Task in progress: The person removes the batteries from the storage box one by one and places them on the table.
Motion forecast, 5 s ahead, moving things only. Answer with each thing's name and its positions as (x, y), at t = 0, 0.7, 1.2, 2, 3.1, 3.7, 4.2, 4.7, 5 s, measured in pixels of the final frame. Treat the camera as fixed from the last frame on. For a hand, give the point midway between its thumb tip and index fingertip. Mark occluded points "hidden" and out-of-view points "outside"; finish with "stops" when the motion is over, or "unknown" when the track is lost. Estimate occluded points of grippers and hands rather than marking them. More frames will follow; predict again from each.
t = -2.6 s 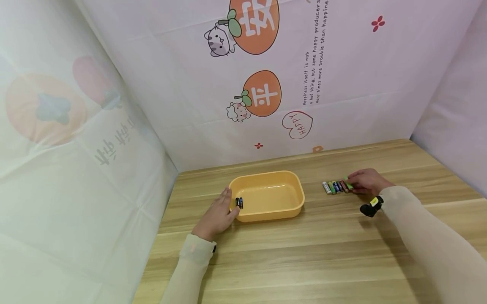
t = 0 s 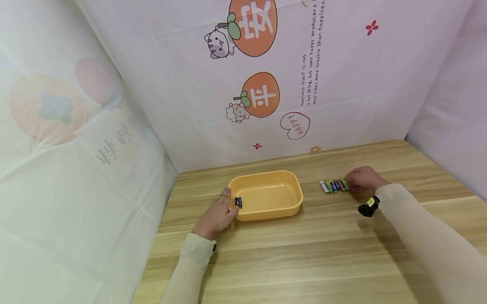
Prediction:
right hand: (350, 178) (334, 172) (321, 171) (302, 173) (283, 175) (275, 180) (268, 186) (260, 191) (253, 194)

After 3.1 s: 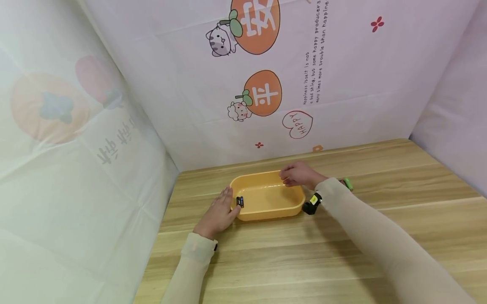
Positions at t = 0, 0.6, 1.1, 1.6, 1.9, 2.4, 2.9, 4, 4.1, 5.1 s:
right hand: (285, 175) (277, 180) (270, 185) (262, 191) (254, 194) (248, 195) (248, 200) stops

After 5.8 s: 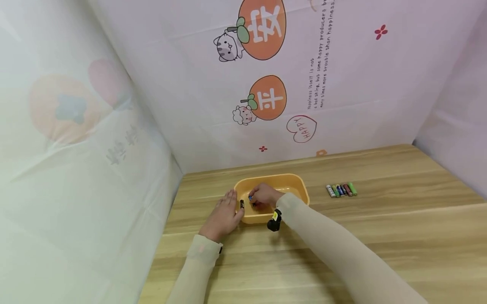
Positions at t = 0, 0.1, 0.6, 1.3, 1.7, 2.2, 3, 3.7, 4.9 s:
blue and black battery: (253, 200) (254, 200) (255, 198) (265, 196) (270, 194) (275, 190) (289, 184) (304, 181) (330, 181)
right hand: (254, 200) (254, 200) (257, 197) (267, 195) (273, 193) (278, 189) (291, 182) (307, 180) (333, 179)

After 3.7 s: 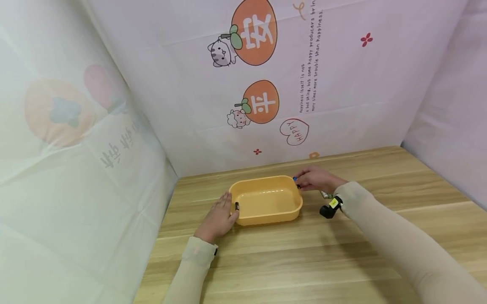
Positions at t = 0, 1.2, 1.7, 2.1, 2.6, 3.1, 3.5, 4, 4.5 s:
blue and black battery: (297, 182) (322, 181) (332, 181) (338, 181) (343, 181) (346, 182) (349, 186) stops
right hand: (299, 181) (325, 180) (334, 178) (341, 180) (345, 180) (349, 182) (351, 185) stops

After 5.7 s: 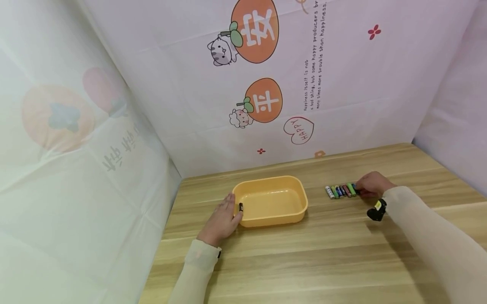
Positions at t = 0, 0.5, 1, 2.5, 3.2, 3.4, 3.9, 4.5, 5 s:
right hand: (361, 188) (360, 181) (340, 173) (289, 185) (275, 194) (272, 195) (264, 197) (255, 200) (247, 201)

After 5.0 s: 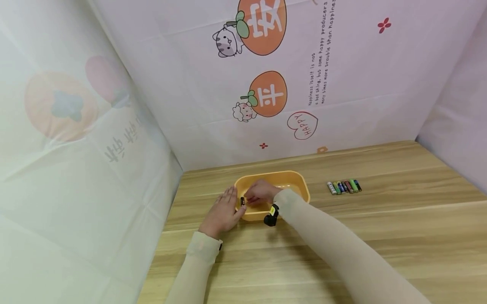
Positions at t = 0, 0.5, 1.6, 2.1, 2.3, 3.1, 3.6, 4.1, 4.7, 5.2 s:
black and gold battery: (242, 201) (242, 202) (243, 197) (247, 192) (250, 191) (260, 185) (268, 181) (279, 176) (293, 175) (307, 175)
right hand: (249, 196) (246, 200) (244, 195) (249, 190) (252, 188) (262, 182) (270, 178) (281, 173) (296, 171) (309, 171)

